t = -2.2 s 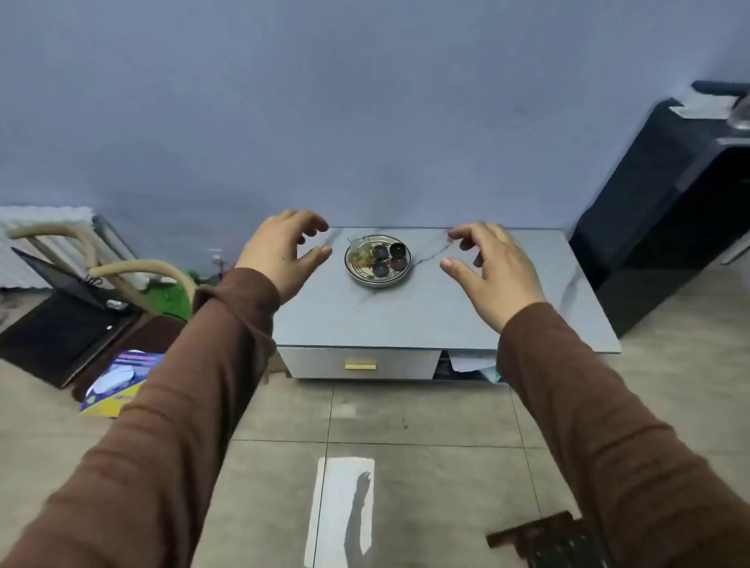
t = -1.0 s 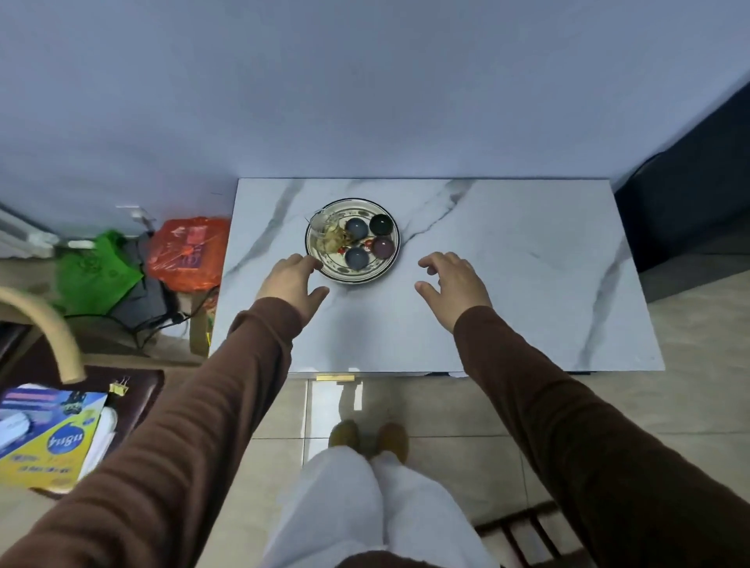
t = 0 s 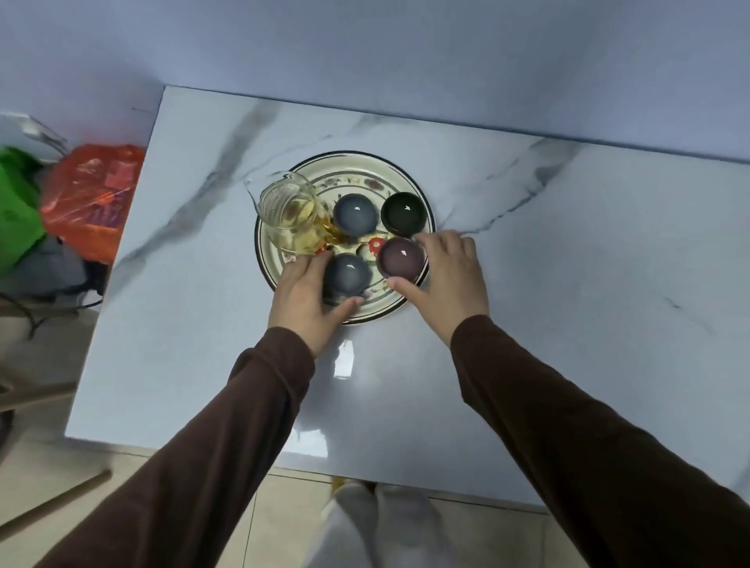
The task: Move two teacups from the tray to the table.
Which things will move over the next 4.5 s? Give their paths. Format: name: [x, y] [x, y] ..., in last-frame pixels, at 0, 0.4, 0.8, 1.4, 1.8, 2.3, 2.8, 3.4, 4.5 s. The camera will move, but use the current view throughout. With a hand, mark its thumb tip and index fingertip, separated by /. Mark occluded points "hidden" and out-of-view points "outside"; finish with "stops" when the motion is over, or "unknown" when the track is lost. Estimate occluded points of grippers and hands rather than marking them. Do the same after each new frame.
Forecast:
blue-grey teacup: [348, 275] [347, 274] [377, 283] [587, 351] [685, 353] [733, 329] [731, 305] [723, 300] [711, 304]
reddish-brown teacup: [401, 259] [399, 259] [442, 268] [678, 353] outside outside outside outside hidden
left hand: [361, 298]/[330, 255] [368, 295]/[335, 255] [398, 310]/[368, 262] [617, 389]/[582, 334] [712, 389]/[686, 336] outside/[732, 313] [749, 332]/[728, 288] [742, 327]/[719, 284] [714, 372]/[696, 307]
right hand: [391, 279]/[417, 240] [384, 281]/[414, 239] [423, 293]/[460, 251] [677, 388]/[714, 344] outside outside outside outside outside

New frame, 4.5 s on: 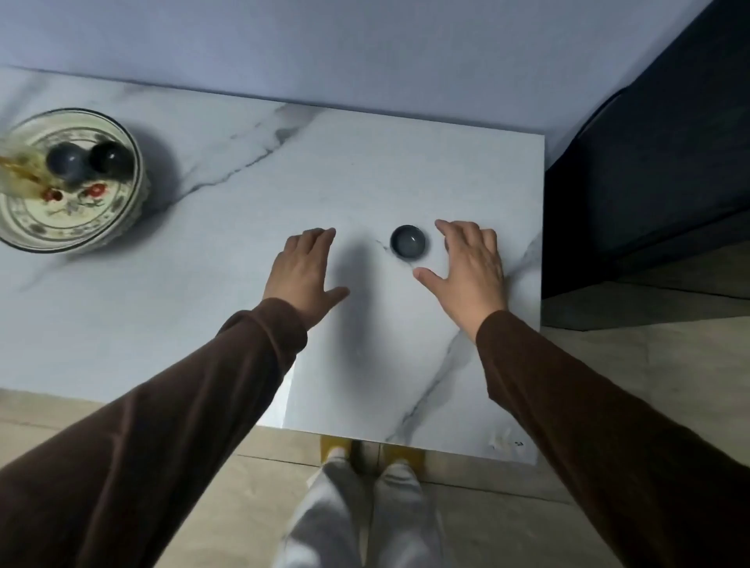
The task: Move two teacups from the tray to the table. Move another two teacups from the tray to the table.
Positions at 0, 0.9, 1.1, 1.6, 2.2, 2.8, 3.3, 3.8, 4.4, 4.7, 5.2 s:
blue-grey teacup: [67, 160] [67, 160] [67, 160] [67, 160] [67, 160] [67, 160] [73, 159] [75, 156] [57, 190] [140, 264] [307, 304]
dark green teacup: [111, 160] [111, 160] [111, 160] [111, 160] [111, 160] [114, 160] [116, 161] [116, 160] [142, 196] [222, 265] [375, 294]
left hand: [347, 288]/[328, 231] [4, 267]/outside [2, 252]/outside [67, 214]/[49, 194] [71, 195]/[63, 190] [12, 135]/[46, 86] [69, 190]/[63, 148] [75, 184]/[56, 148] [45, 223]/[43, 165] [128, 296]/[132, 244] [301, 329]/[310, 287]
right hand: [417, 267]/[438, 225] [70, 238]/[85, 211] [57, 219]/[78, 197] [85, 190]/[108, 166] [96, 173]/[115, 140] [99, 174]/[126, 138] [97, 177]/[121, 139] [98, 177]/[116, 137] [109, 220]/[150, 179] [191, 287]/[232, 250] [349, 309]/[386, 280]

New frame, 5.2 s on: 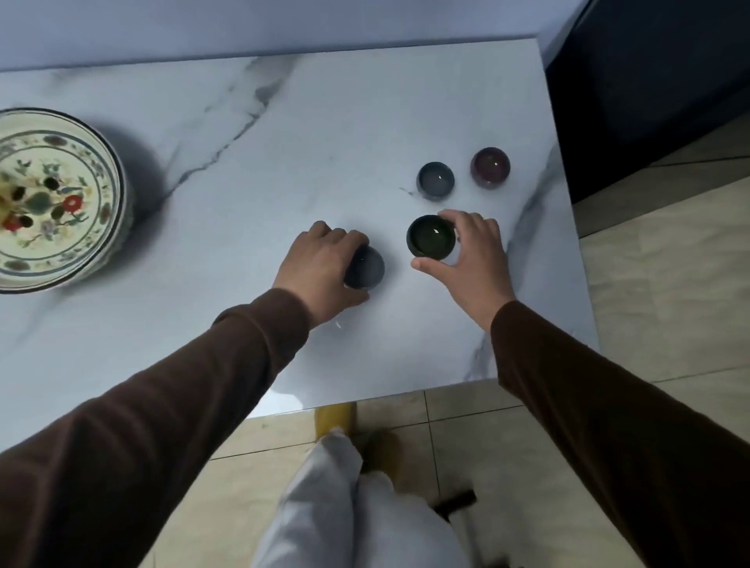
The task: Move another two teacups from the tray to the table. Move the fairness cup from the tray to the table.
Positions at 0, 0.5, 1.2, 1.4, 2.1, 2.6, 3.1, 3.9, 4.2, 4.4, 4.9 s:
blue-grey teacup: [363, 267] [438, 248] [453, 235] stops
dark green teacup: [431, 238] [492, 226] [504, 218] stops
glass fairness cup with amber handle: [6, 194] [6, 194] [6, 194] [6, 194] [6, 194] [6, 194] [6, 194] [6, 194] [6, 194] [6, 194] outside
left hand: [366, 293]/[361, 249] [449, 271]/[434, 228] [464, 257]/[447, 213] [461, 258]/[446, 214] [459, 258]/[450, 215] [411, 272]/[396, 228] [201, 330]/[180, 277] outside outside outside outside
right hand: [411, 260]/[438, 220] [481, 246]/[499, 208] [498, 236]/[510, 200] [497, 240]/[509, 203] [493, 240]/[508, 201] [483, 232]/[485, 202] [282, 283]/[284, 251] outside outside outside outside

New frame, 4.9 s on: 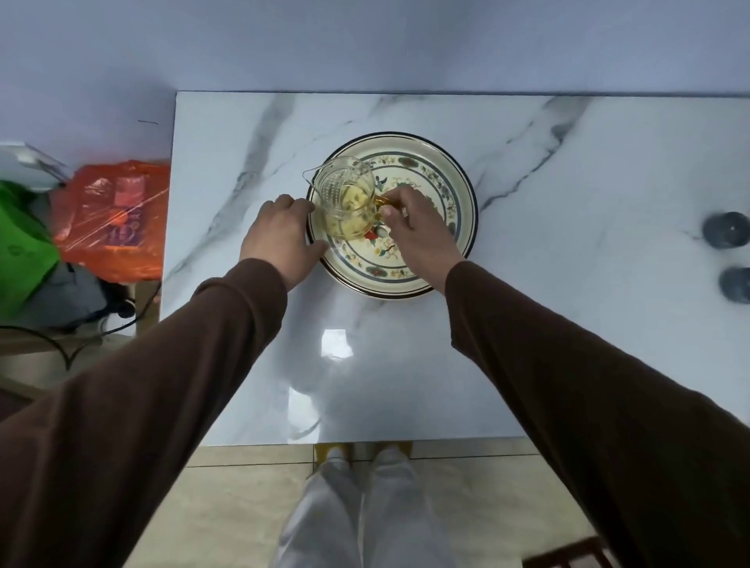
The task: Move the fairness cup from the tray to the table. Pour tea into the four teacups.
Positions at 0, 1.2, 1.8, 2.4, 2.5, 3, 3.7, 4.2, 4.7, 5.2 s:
glass fairness cup with amber handle: [346, 200] [717, 375] outside outside outside outside outside outside stops
left hand: [324, 242]/[310, 210] [644, 370]/[638, 336] outside outside outside outside [732, 248]/[718, 206] [741, 249]/[725, 209] stops
right hand: [387, 208]/[384, 208] outside outside outside outside outside outside outside outside outside

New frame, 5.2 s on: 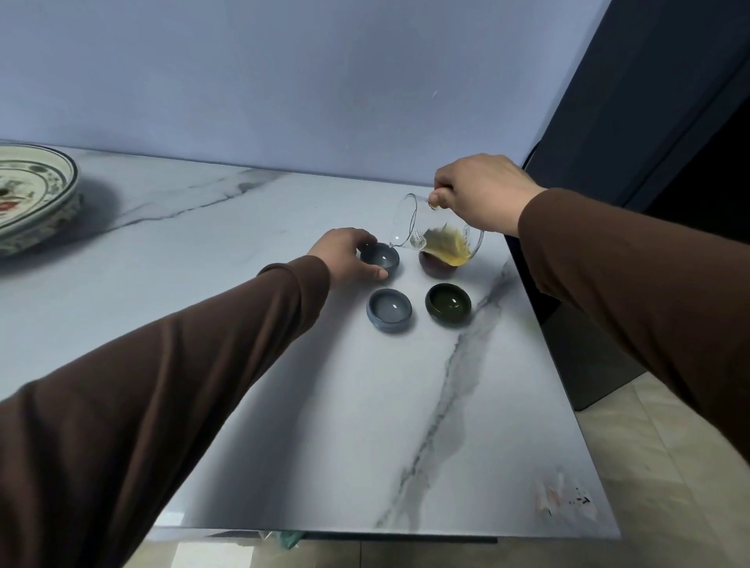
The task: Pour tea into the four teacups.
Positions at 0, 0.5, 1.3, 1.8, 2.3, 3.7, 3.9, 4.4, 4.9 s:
glass fairness cup with amber handle: [441, 228] [435, 225] [434, 219] [434, 217] [434, 219] [457, 287] [455, 287] [453, 273] [452, 268]
left hand: [385, 274]/[374, 245] [385, 273]/[375, 245] [386, 274]/[375, 244] [385, 274]/[375, 245] [386, 273]/[374, 245] [399, 330]/[386, 290] stops
right hand: [432, 187]/[439, 201] [420, 186]/[433, 192] [416, 179]/[430, 188] [417, 176]/[429, 186] [418, 178]/[432, 186] [443, 246]/[462, 256] [435, 247]/[456, 255] [426, 239]/[438, 237] [419, 225]/[438, 225]

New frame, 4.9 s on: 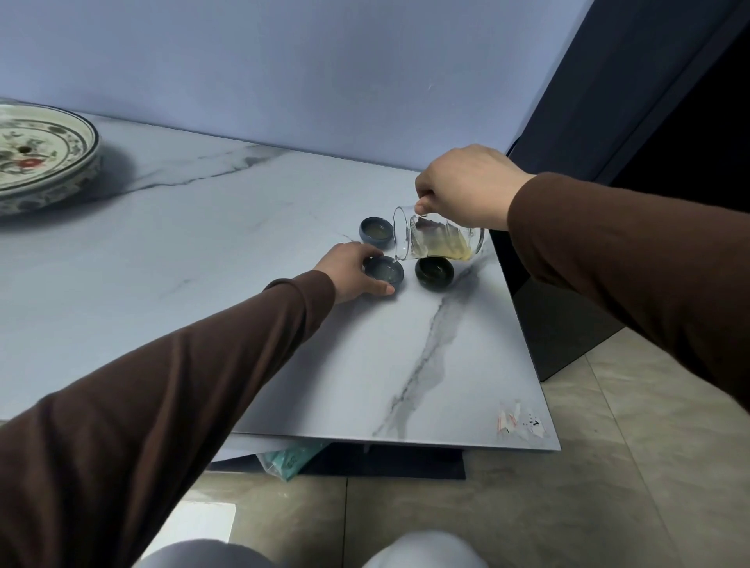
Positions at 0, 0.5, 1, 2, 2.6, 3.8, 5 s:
glass fairness cup with amber handle: [441, 234] [443, 234] [478, 234] [490, 210] [486, 205] [479, 197] [483, 200]
left hand: [393, 289]/[381, 256] [392, 289]/[381, 256] [400, 262]/[384, 232] [429, 242]/[428, 214] stops
right hand: [415, 196]/[431, 198] [423, 195]/[437, 198] [509, 192]/[507, 218] [495, 176]/[511, 190] [472, 182]/[495, 182] [458, 177]/[479, 171] [465, 179]/[489, 176]

